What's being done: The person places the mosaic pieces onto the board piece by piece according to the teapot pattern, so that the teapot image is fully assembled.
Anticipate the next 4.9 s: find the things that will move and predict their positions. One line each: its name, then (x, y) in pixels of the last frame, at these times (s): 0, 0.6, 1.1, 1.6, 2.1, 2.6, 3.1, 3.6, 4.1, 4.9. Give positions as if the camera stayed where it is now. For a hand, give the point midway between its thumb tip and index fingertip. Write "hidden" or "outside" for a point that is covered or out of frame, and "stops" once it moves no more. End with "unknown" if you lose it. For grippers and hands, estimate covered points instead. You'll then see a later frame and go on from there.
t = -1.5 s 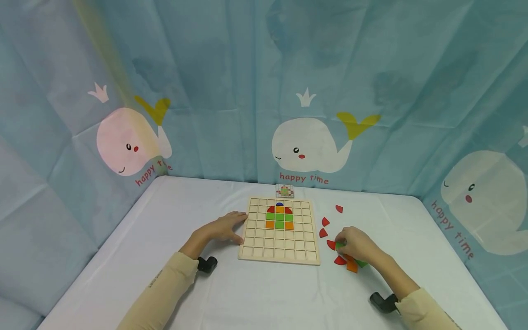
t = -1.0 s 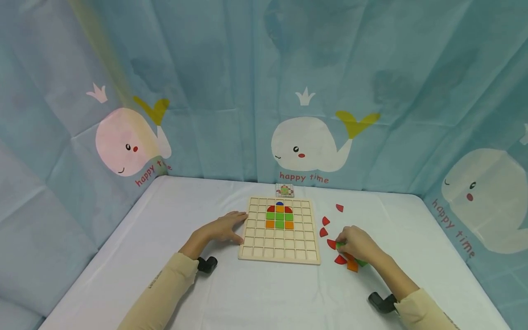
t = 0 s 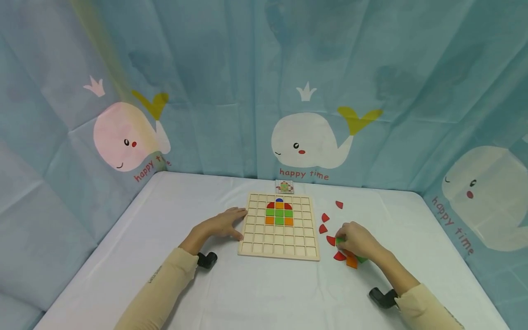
green square tile: (339, 241) (316, 229) (286, 223) (273, 225) (269, 226) stops
right hand: (332, 246) (309, 233) (278, 230) (264, 232) (262, 232) (262, 233) (272, 231) (309, 228) (344, 234) (348, 238)

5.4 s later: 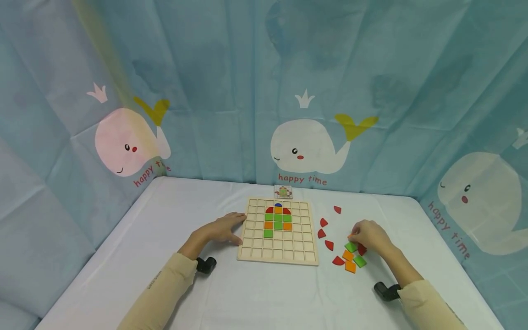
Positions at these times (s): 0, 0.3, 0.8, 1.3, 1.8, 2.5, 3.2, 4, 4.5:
orange square tile: (352, 237) (352, 236) (350, 232) (338, 229) (319, 226) (289, 225) (278, 231) stops
right hand: (349, 241) (348, 241) (344, 237) (332, 233) (312, 229) (281, 232) (271, 236) (275, 235) (308, 234)

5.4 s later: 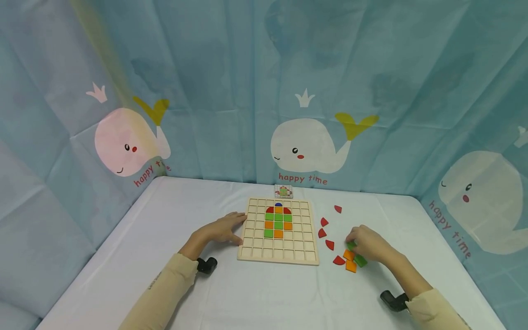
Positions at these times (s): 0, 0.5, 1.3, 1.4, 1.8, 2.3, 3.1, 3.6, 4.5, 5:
green square tile: (351, 246) (351, 245) (335, 234) (333, 233) (320, 231) (307, 230) (291, 232) stops
right hand: (345, 251) (345, 250) (329, 239) (326, 238) (314, 235) (301, 235) (284, 237) (282, 237) (313, 239) (337, 254)

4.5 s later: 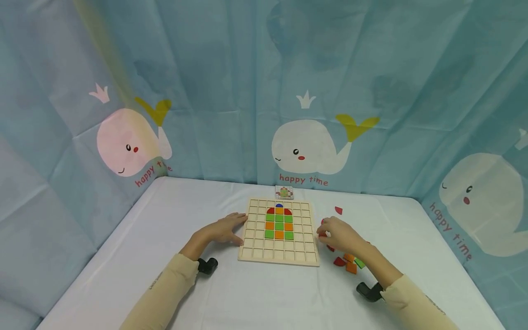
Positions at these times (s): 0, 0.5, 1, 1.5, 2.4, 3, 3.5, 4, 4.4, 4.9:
orange square tile: (348, 258) (348, 258) (350, 257) (349, 257) (317, 240) (289, 236) (273, 239) (270, 241) stops
right hand: (314, 240) (338, 255) (343, 260) (343, 259) (310, 244) (280, 241) (264, 245) (262, 246) (260, 246) (278, 245)

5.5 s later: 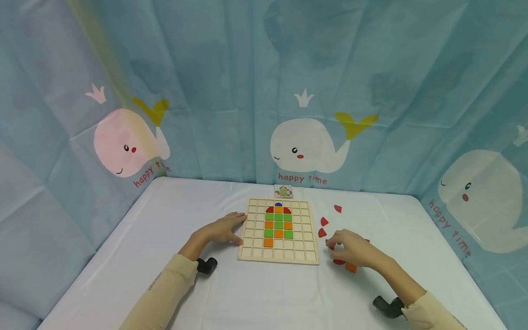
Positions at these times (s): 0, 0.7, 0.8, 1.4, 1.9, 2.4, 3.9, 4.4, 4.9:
green square tile: (362, 260) (362, 260) (362, 260) (362, 260) (350, 252) (330, 241) (279, 242) stops
right hand: (324, 255) (355, 268) (357, 268) (356, 266) (345, 258) (324, 246) (272, 247) (276, 246) (305, 246)

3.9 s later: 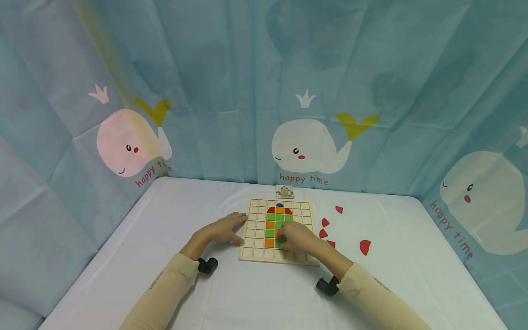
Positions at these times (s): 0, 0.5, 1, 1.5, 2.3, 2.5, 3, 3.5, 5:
orange square tile: (352, 268) (352, 268) (352, 268) (352, 268) (351, 266) (352, 266) (352, 266) (352, 266) (347, 256)
right hand: (273, 247) (277, 246) (306, 247) (335, 262) (349, 272) (349, 272) (349, 272) (349, 272) (343, 263)

